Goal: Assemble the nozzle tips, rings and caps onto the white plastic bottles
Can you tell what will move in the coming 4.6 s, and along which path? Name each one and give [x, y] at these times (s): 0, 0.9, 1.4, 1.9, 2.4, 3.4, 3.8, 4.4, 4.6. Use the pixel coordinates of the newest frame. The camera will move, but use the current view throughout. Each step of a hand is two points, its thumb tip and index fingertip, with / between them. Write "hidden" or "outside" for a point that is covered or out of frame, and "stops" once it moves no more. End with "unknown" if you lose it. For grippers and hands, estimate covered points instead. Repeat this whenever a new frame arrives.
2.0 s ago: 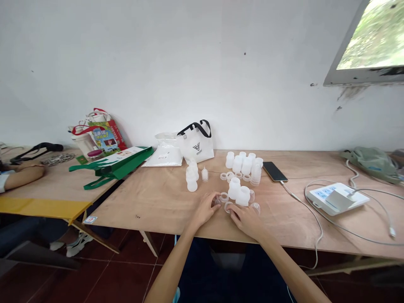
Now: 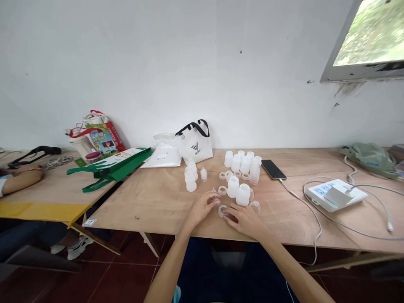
translucent screw ring: [223, 210] [224, 201] [222, 200] [224, 200] [224, 205] stops
clear silicone nozzle tip: [216, 201] [221, 202] [222, 201] [223, 203] [223, 205] [223, 205] [224, 210] [226, 208] [226, 205]
left hand: [220, 202]/[222, 199] [227, 206]/[222, 202] [225, 200]/[227, 196] [225, 198]/[226, 198] [224, 202]/[222, 203] [225, 202]/[222, 203] [227, 202]/[224, 207] [227, 204]/[223, 210] [225, 205]/[221, 210]
right hand: [226, 215]/[224, 214] [226, 203]/[224, 201] [227, 202]/[221, 193] [224, 205]/[222, 195] [223, 206]/[221, 202] [225, 204]/[222, 199] [225, 204]/[222, 205] [227, 202]/[224, 202] [226, 203]/[222, 201]

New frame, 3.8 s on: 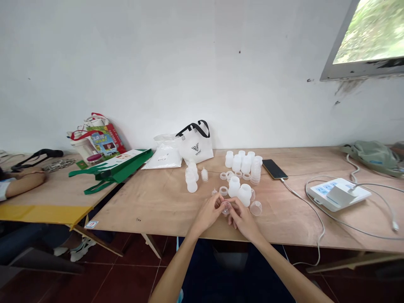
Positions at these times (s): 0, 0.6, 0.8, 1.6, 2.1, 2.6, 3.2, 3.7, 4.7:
translucent screw ring: [226, 208] [228, 207] [227, 205] [227, 204] [229, 205] [231, 207] [237, 207] [229, 205] [229, 205]
left hand: [229, 202]/[226, 207] [228, 204]/[224, 211] [226, 206]/[222, 211] [227, 203]/[222, 210] [228, 208]/[223, 213] [229, 213]/[223, 218] [234, 212]/[230, 217] [227, 203]/[228, 207] [228, 201]/[230, 204]
right hand: [227, 205]/[223, 206] [229, 203]/[225, 203] [227, 204]/[223, 202] [228, 203]/[224, 197] [228, 207]/[225, 203] [230, 207]/[228, 207] [230, 207]/[229, 206] [227, 206]/[225, 203] [231, 202]/[226, 201]

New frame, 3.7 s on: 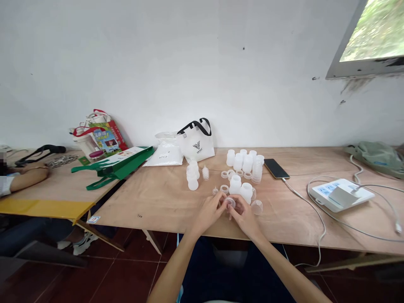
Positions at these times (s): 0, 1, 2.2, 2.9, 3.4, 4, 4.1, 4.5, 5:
translucent screw ring: [230, 204] [230, 204] [227, 205] [228, 201] [228, 205] [221, 196] [221, 197] [219, 198] [216, 190]
clear silicone nozzle tip: [230, 204] [230, 205] [227, 206] [228, 202] [228, 205] [221, 199] [221, 198] [219, 200] [216, 193]
white plastic bottle: [246, 193] [246, 193] [246, 193] [246, 193] [246, 193] [246, 193] [246, 193] [245, 195] [236, 209]
left hand: [228, 201]/[229, 205] [228, 199]/[231, 202] [225, 206]/[224, 205] [227, 198]/[228, 200] [229, 202]/[225, 207] [225, 197]/[225, 194] [225, 196]/[227, 195] [224, 195]/[224, 197] [220, 190]/[221, 186]
right hand: [227, 204]/[226, 201] [232, 201]/[226, 199] [229, 207]/[223, 201] [230, 201]/[226, 193] [231, 202]/[230, 199] [256, 191]/[252, 181] [254, 189]/[251, 179] [244, 195]/[245, 191] [232, 209]/[237, 206]

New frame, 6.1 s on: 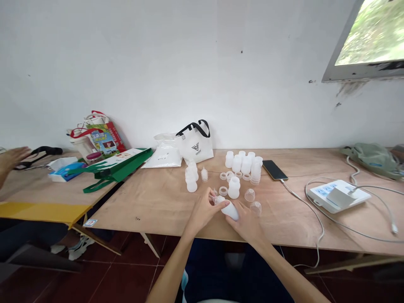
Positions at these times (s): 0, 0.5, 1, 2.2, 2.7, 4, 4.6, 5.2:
translucent screw ring: [220, 201] [221, 199] [220, 204] [218, 204] [220, 201] [222, 195] [225, 191] [224, 189]
clear silicone nozzle tip: [216, 199] [216, 195] [214, 199] [214, 201] [216, 197] [222, 191] [227, 187] [225, 184]
white plastic bottle: [230, 210] [230, 207] [229, 211] [227, 211] [229, 209] [220, 207] [221, 198] [220, 198]
left hand: [228, 201]/[215, 199] [228, 208]/[224, 188] [222, 199]/[219, 197] [220, 201]/[221, 201] [222, 202]/[222, 196] [227, 201]/[225, 191] [227, 204]/[224, 194] [225, 200]/[223, 189]
right hand: [228, 214]/[226, 207] [225, 213]/[225, 205] [224, 215]/[225, 209] [223, 216]/[224, 210] [222, 214]/[221, 204] [222, 213]/[220, 201] [227, 214]/[222, 208] [231, 209]/[226, 212]

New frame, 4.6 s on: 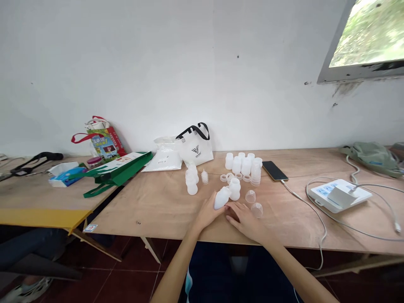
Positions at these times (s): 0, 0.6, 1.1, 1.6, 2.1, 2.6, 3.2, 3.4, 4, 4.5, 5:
translucent screw ring: [225, 193] [224, 190] [224, 188] [241, 201] [242, 206] [239, 199] [182, 176] [186, 179] [189, 179] [189, 182] [190, 187]
clear silicone nozzle tip: [227, 189] [225, 186] [228, 185] [246, 200] [248, 204] hidden hidden hidden hidden hidden hidden
white plastic bottle: [221, 199] [221, 199] [216, 194] [226, 204] [231, 210] [233, 208] [184, 185] [187, 189] [189, 187] [189, 190] [190, 194]
clear dome cap: [256, 210] [256, 210] [257, 207] [253, 199] [250, 203] [242, 198] [182, 173] [186, 176] [189, 175] [189, 178] [189, 183]
left hand: [227, 206]/[224, 196] [226, 202]/[223, 190] [223, 198]/[218, 191] [233, 212]/[229, 196] [243, 218]/[238, 206] [246, 214]/[237, 199] [188, 180]/[184, 178] [193, 184]/[188, 178] [194, 188]/[189, 180] [193, 182]/[187, 177] [232, 208]/[224, 221]
right hand: [228, 216]/[223, 210] [232, 211]/[227, 214] [249, 208]/[253, 206] [251, 193]/[251, 194] [241, 201]/[243, 201] [240, 202]/[234, 202] [233, 209]/[234, 216] stops

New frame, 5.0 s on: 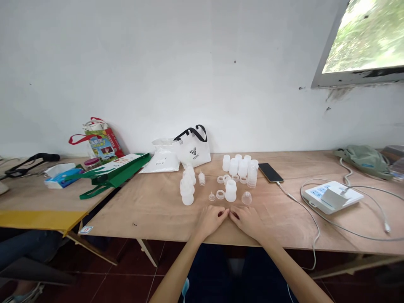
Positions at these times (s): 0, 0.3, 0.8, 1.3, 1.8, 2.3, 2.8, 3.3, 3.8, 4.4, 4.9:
translucent screw ring: [220, 194] [220, 194] [220, 194] [220, 194] [220, 194] [220, 194] [219, 201] [223, 206] [222, 211] [228, 205] [226, 209]
clear silicone nozzle tip: [211, 197] [211, 197] [211, 197] [211, 197] [211, 197] [211, 197] [211, 198] [216, 207] [216, 210] [217, 205] [222, 208]
left hand: [228, 210]/[220, 223] [227, 210]/[222, 222] [224, 208]/[225, 219] [225, 208]/[225, 219] [219, 204]/[220, 205] [221, 208]/[222, 196] [221, 207]/[221, 202] [226, 209]/[224, 212] [226, 221]/[223, 209] [219, 203]/[222, 204] [225, 208]/[225, 207]
right hand: [231, 212]/[234, 219] [231, 212]/[233, 219] [233, 208]/[236, 222] [235, 207]/[235, 217] [230, 211]/[232, 216] [230, 211]/[232, 216] [229, 211]/[232, 216] [230, 211]/[226, 205] [226, 214]/[228, 215] [227, 208]/[231, 211] [226, 207]/[229, 211]

